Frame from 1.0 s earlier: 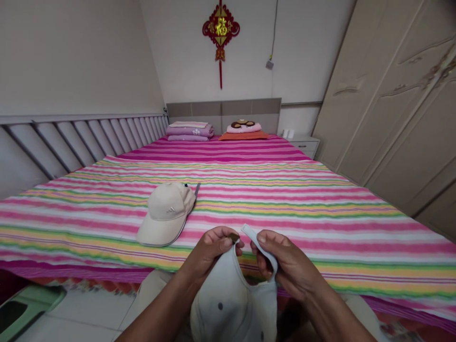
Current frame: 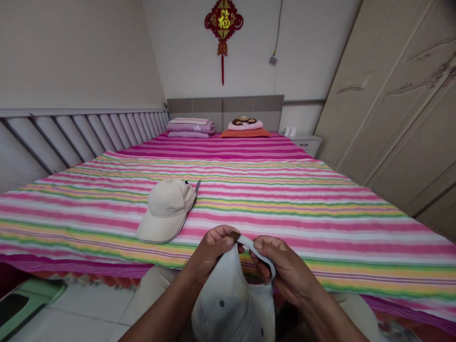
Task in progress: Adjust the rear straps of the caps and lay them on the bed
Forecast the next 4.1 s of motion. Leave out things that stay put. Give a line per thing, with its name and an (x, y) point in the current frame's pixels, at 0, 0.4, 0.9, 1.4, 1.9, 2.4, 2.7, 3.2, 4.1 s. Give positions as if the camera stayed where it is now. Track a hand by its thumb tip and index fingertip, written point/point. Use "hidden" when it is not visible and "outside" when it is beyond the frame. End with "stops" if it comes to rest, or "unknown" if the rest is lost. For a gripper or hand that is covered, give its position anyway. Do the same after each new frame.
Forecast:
light blue baseball cap: (234, 294) (235, 298) (237, 302) (236, 306) (235, 306) (234, 304) (233, 306) stops
left hand: (233, 240)/(237, 236) (238, 246)/(237, 238) (241, 250)/(239, 240) (240, 253)/(240, 242) (239, 251)/(239, 244) (235, 248)/(235, 242) (240, 255)/(240, 247) (239, 255)/(239, 246) (224, 227)/(240, 242)
right hand: (253, 239)/(256, 257) (250, 245)/(253, 258) (250, 247)/(254, 258) (249, 249)/(251, 260) (248, 251)/(250, 263) (247, 251)/(251, 266) (244, 250)/(247, 264) (244, 250)/(248, 260) (245, 251)/(252, 261)

